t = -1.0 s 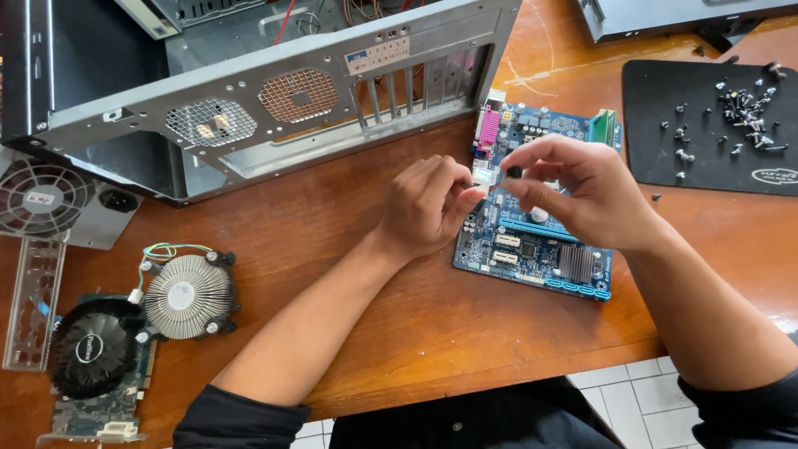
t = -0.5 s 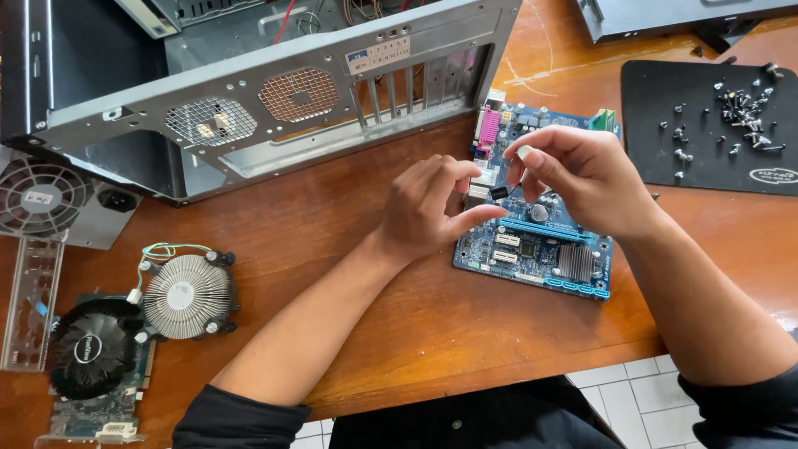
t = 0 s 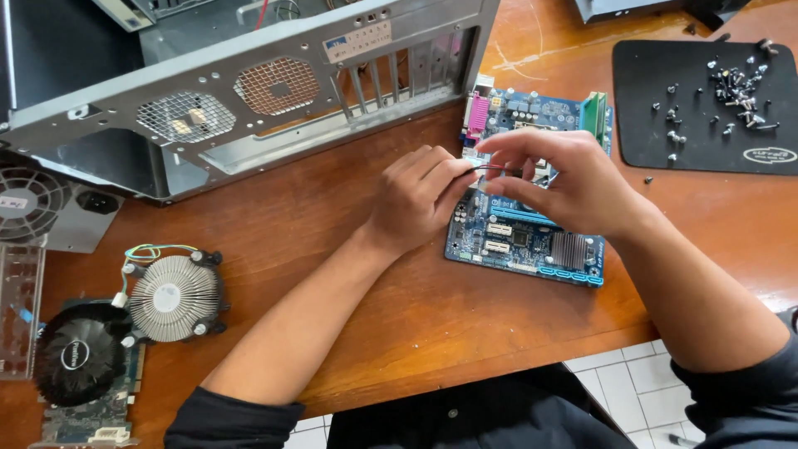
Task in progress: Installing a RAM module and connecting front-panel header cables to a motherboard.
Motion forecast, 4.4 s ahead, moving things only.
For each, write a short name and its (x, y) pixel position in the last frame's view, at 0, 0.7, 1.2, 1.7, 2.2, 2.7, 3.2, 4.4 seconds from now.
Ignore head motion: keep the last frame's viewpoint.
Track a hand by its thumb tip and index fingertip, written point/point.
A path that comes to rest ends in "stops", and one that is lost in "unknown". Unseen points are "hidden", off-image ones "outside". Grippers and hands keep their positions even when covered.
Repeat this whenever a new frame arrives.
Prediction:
small black buzzer with red and black wires: (496, 168) (510, 182) (574, 263) (564, 267) (565, 268) (555, 279) (554, 280) (552, 294)
left hand: (477, 175)/(474, 166) (491, 193)/(481, 175) (483, 196)/(485, 159) (480, 197)/(484, 157) stops
right hand: (488, 189)/(482, 149) (499, 179)/(493, 175) (554, 265)/(554, 256) (548, 264)/(544, 263) (546, 267)/(546, 264) (540, 275)/(538, 269) (548, 270)/(542, 274) (597, 272)/(574, 261)

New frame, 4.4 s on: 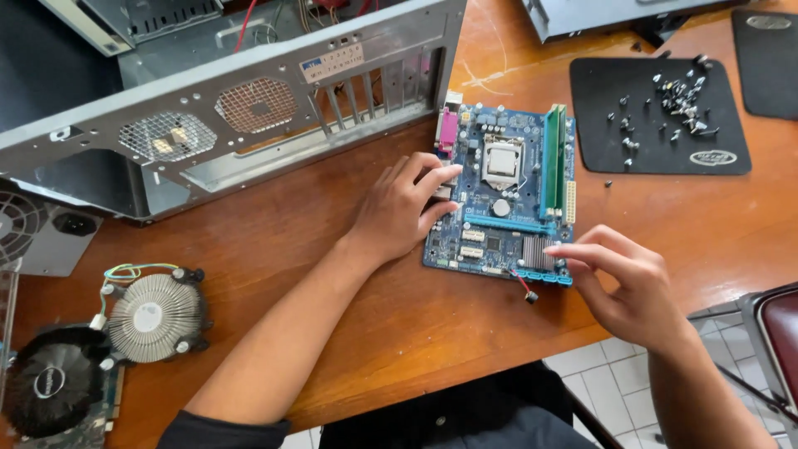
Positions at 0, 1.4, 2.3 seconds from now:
blue motherboard: (501, 191) (499, 193) (537, 158)
left hand: (453, 204)/(455, 167) (453, 209)/(441, 168) (490, 189)/(472, 149)
right hand: (567, 267)/(545, 259) (541, 160)/(597, 174) (570, 101)/(588, 134)

